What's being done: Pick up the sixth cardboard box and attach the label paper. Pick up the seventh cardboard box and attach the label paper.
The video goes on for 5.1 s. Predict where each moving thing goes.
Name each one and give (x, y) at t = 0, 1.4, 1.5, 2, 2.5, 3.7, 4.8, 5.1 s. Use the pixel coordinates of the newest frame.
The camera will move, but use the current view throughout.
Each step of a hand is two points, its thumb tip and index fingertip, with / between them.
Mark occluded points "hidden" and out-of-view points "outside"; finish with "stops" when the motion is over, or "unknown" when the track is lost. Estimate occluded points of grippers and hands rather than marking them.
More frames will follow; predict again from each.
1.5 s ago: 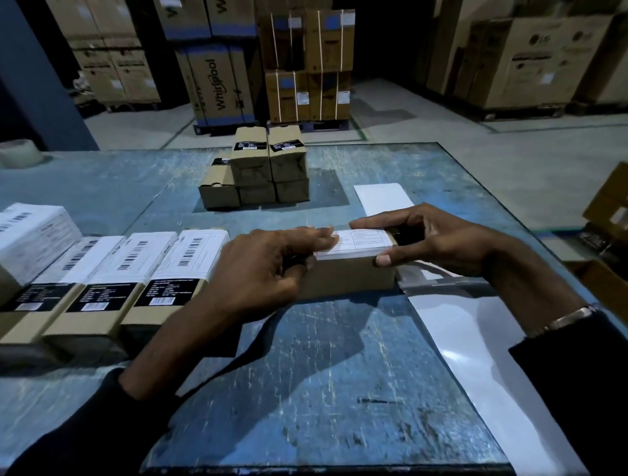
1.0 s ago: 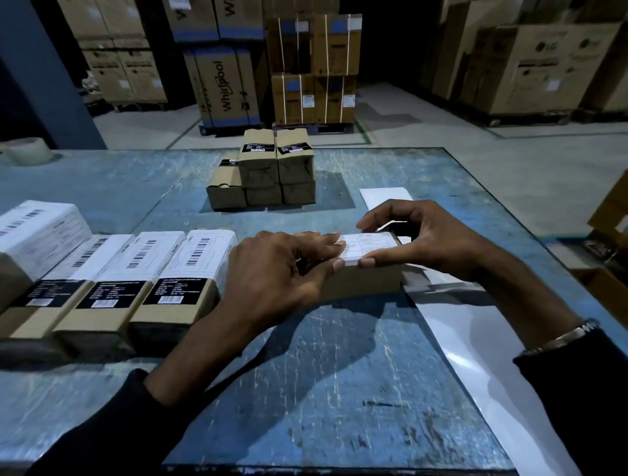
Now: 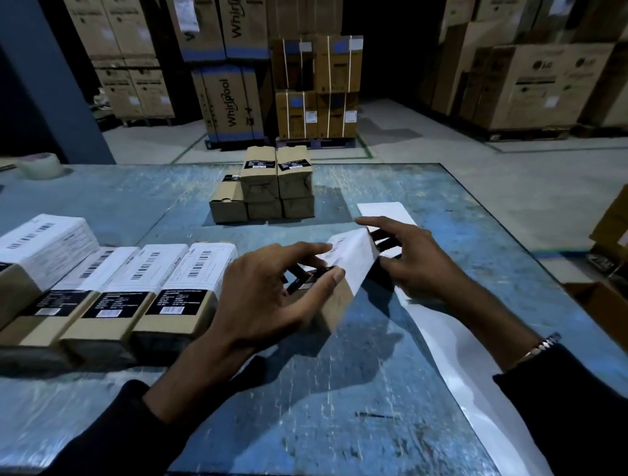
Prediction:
cardboard box with white label: (334, 275) (29, 270) (32, 274) (27, 273) (52, 270) stops
cardboard box with black sticker: (259, 173) (259, 173) (259, 173) (259, 173) (259, 173) (249, 169) (323, 293) (322, 290)
left hand: (338, 271)/(331, 245) (70, 281)/(81, 232) (63, 287)/(74, 241) (65, 273)/(68, 222) (200, 239)/(187, 204) (258, 210)/(244, 148) (322, 318)/(316, 286) (319, 316)/(317, 287)
right hand: (379, 260)/(358, 221) (315, 303)/(301, 291) (315, 305)/(302, 293) (316, 305)/(304, 295) (316, 300)/(306, 291) (361, 225)/(365, 233) (377, 277)/(376, 270) (425, 325)/(413, 291)

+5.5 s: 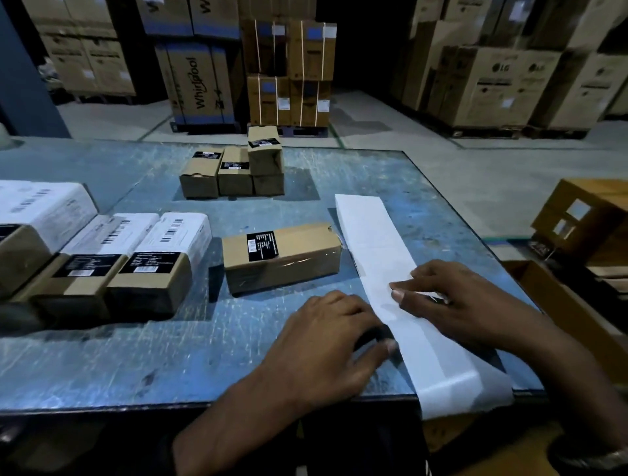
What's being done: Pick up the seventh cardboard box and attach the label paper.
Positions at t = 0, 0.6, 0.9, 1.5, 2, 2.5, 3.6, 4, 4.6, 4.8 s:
long white label backing strip: (397, 290) (404, 296) (404, 296) (416, 277) (374, 234) (376, 228) (387, 264) stops
left hand: (395, 335)/(385, 328) (416, 345)/(383, 294) (407, 351)/(376, 272) (407, 269)/(396, 258) (423, 284)/(411, 264) (417, 280)/(411, 261) (403, 348)/(384, 328) (405, 335)/(387, 324) (416, 328)/(395, 319) (416, 340)/(398, 317)
right hand: (400, 293)/(387, 290) (414, 332)/(390, 292) (413, 304)/(401, 289) (420, 158)/(422, 168) (401, 112)/(408, 104) (377, 147)/(377, 138) (415, 341)/(402, 329) (406, 325)/(397, 314) (416, 319)/(407, 309) (416, 327)/(402, 313)

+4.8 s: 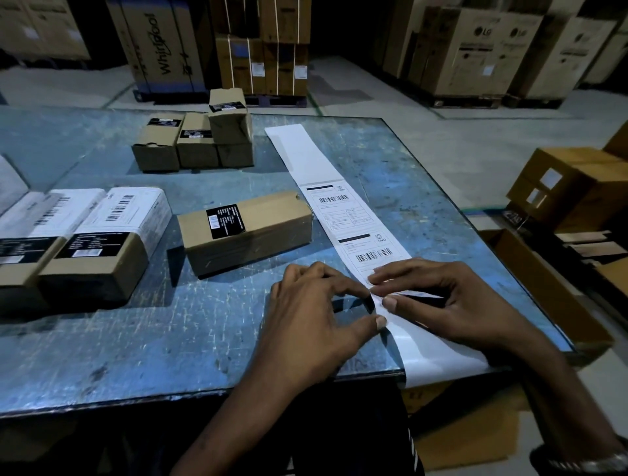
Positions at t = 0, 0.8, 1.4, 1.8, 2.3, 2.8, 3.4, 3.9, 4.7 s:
white shipping label: (381, 268) (386, 263) (382, 265) (383, 267) (396, 266) (396, 274) (411, 248) (433, 191) (298, 216)
long white label backing strip: (357, 238) (361, 235) (357, 235) (359, 239) (367, 241) (367, 244) (375, 260) (385, 255) (367, 238)
left hand: (390, 316)/(373, 292) (390, 310)/(390, 292) (393, 309)/(388, 296) (390, 313)/(396, 297) (397, 325)/(393, 313) (397, 308)/(342, 222) (408, 325)/(352, 201) (412, 332)/(354, 220) (276, 187)/(282, 202)
right hand: (391, 302)/(377, 288) (398, 291)/(396, 276) (399, 286)/(391, 277) (403, 291)/(393, 281) (421, 260)/(417, 266) (417, 262)/(415, 269) (417, 206)/(416, 214) (470, 138)/(463, 146) (341, 210)/(334, 211)

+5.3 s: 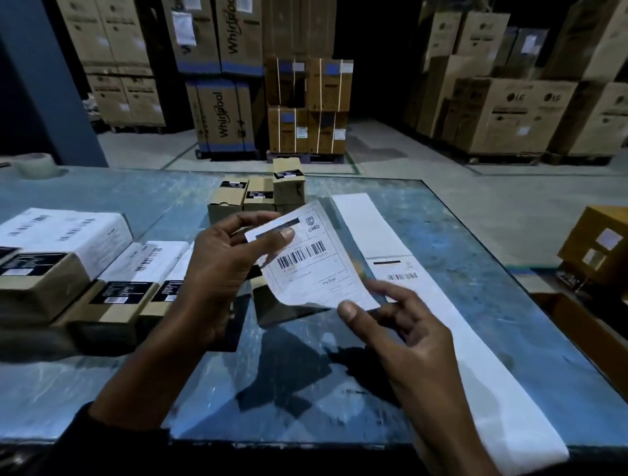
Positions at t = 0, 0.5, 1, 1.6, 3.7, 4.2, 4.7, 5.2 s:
cardboard box with black sticker: (294, 302) (294, 302) (294, 302) (294, 302) (312, 289) (298, 323) stops
white shipping label: (310, 263) (344, 245) (334, 264) (337, 272) (323, 271) (323, 288) (323, 306) (315, 300)
left hand: (286, 237)/(280, 223) (314, 207)/(315, 205) (315, 226)/(312, 229) (318, 237)/(315, 235) (291, 296)/(296, 264) (289, 358)/(286, 314) (292, 362)/(282, 315) (292, 361)/(280, 317)
right hand: (347, 309)/(360, 282) (393, 266)/(384, 280) (376, 285)/(368, 296) (375, 287)/(367, 302) (310, 259)/(307, 260) unknown

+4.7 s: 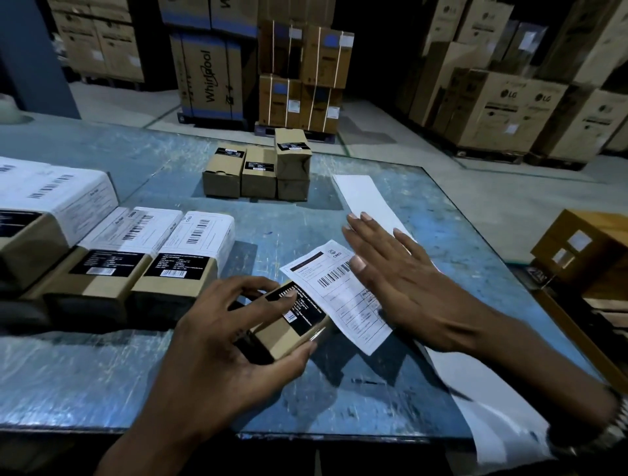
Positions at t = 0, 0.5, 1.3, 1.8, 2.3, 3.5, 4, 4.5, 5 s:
cardboard box with black sticker: (306, 309) (305, 306) (302, 307) (304, 305) (315, 301) (320, 193) (317, 195) (309, 200) (310, 197)
white shipping label: (341, 292) (329, 285) (335, 288) (331, 282) (354, 296) (357, 213) (357, 214) (345, 220) (345, 221)
left hand: (307, 351)/(295, 299) (306, 350)/(293, 302) (307, 346)/(293, 296) (305, 348)/(292, 297) (303, 343)/(294, 296) (345, 195)/(270, 148) (342, 188)/(273, 160) (305, 184)/(256, 168) (334, 184)/(261, 161)
right hand: (379, 241)/(358, 203) (335, 292)/(317, 252) (356, 292)/(338, 251) (342, 305)/(321, 261) (376, 245)/(354, 270) (353, 190)/(375, 169) (359, 187)/(375, 168) (376, 180)/(367, 159) (347, 182)/(368, 154)

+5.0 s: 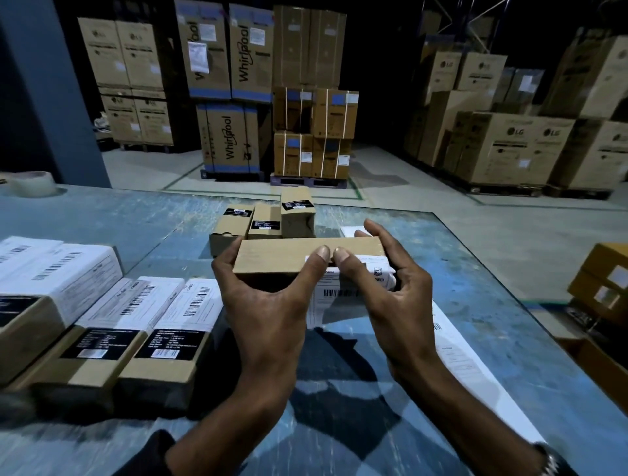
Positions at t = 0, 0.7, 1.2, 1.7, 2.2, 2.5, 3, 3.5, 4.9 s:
cardboard box with black sticker: (309, 263) (301, 267) (325, 258) (334, 265) (328, 273) (325, 274) (329, 278) (336, 277) (330, 281)
white shipping label: (343, 292) (340, 293) (363, 289) (367, 289) (358, 293) (353, 285) (360, 287) (369, 276) (357, 273)
left hand: (328, 255)/(256, 233) (300, 251)/(251, 241) (333, 254)/(300, 240) (346, 278)/(286, 222) (345, 282)/(296, 238) (347, 273)/(293, 237) (345, 296)/(295, 246) (337, 294)/(301, 254) (336, 279)/(284, 243)
right hand: (343, 251)/(366, 218) (369, 239)/(364, 220) (374, 264)/(367, 245) (378, 287)/(362, 273) (372, 293)/(357, 281) (361, 308)/(354, 280) (363, 316)/(356, 284) (356, 291)/(359, 275) (366, 279)/(361, 296)

